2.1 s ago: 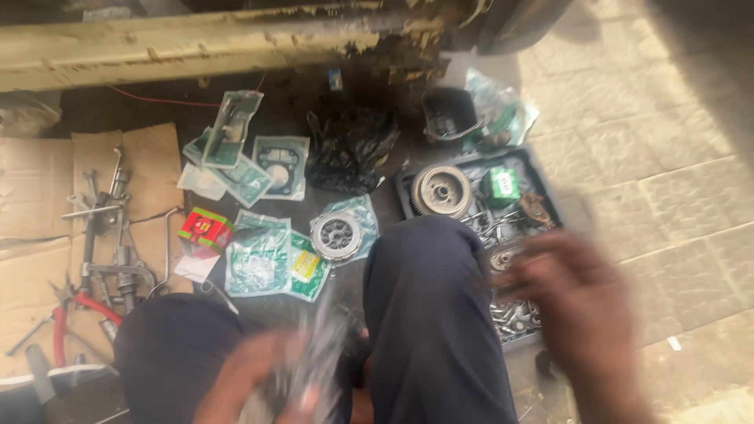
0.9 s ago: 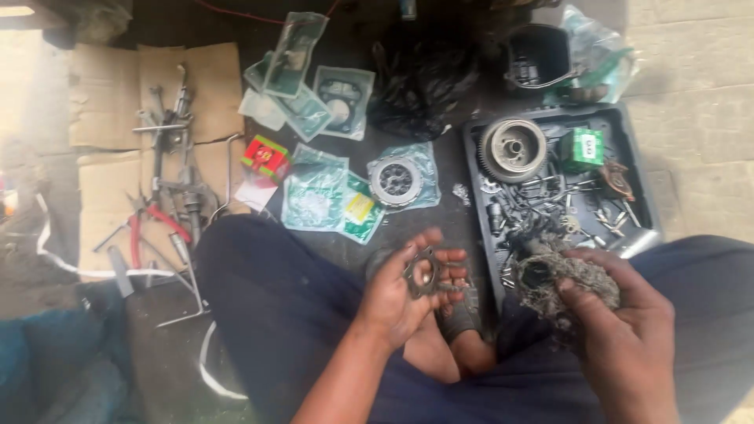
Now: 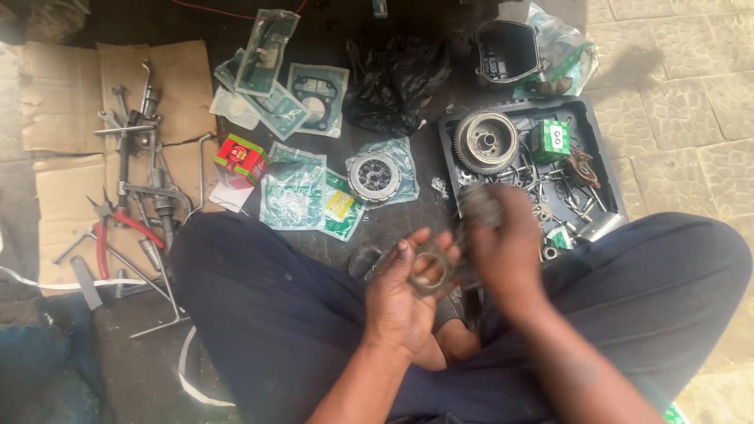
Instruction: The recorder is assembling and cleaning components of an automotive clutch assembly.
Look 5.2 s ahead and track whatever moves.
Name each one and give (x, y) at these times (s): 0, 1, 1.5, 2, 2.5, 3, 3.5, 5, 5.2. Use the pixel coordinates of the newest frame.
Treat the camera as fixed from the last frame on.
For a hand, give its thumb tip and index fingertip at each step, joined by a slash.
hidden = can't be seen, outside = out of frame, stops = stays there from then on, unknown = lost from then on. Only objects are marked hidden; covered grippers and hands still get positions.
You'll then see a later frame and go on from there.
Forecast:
grey frayed cleaning rag: (479, 210) (337, 288) hidden hidden hidden hidden hidden hidden hidden
toothed metal hub ring: (430, 271) hidden hidden hidden hidden hidden (385, 194) stops
left hand: (396, 246)/(420, 240) (313, 284)/(307, 263) unknown
right hand: (466, 232)/(477, 202) (384, 298)/(376, 271) (619, 218)/(613, 210) (502, 215)/(503, 214) (508, 211)/(510, 212) (422, 184)/(420, 179) (401, 190)/(399, 186) (391, 195)/(397, 190) (389, 195)/(399, 193)

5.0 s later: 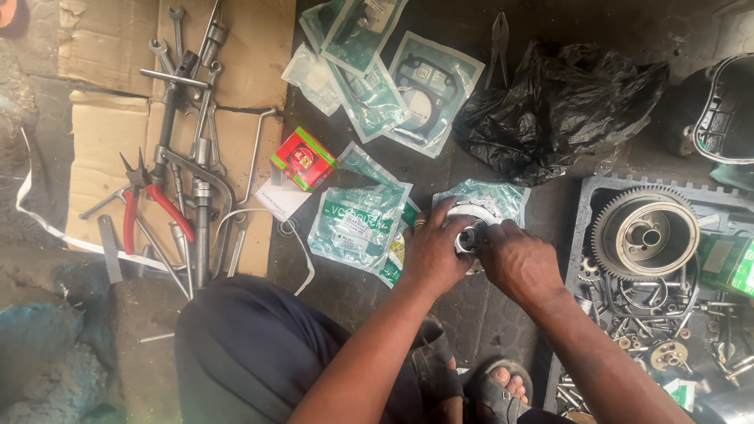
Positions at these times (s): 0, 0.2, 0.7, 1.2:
left hand: (472, 262)/(472, 220) (471, 262)/(471, 220) (468, 259)/(469, 218) (508, 244)/(507, 227)
right hand: (481, 244)/(492, 236) (479, 243)/(493, 239) (481, 240)/(491, 238) (574, 310)/(589, 298)

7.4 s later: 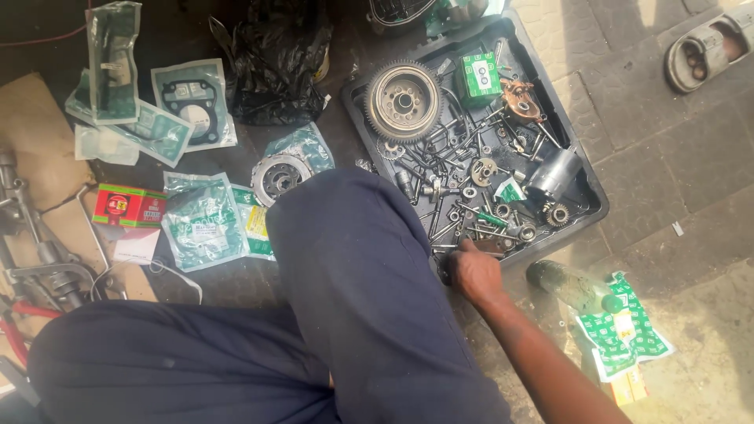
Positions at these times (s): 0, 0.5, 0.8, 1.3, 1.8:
small thin metal washer: hidden hidden (484, 228) (471, 269) outside
right hand: (452, 264)/(452, 265) (451, 254)/(453, 250) (487, 231)/(489, 224) outside outside

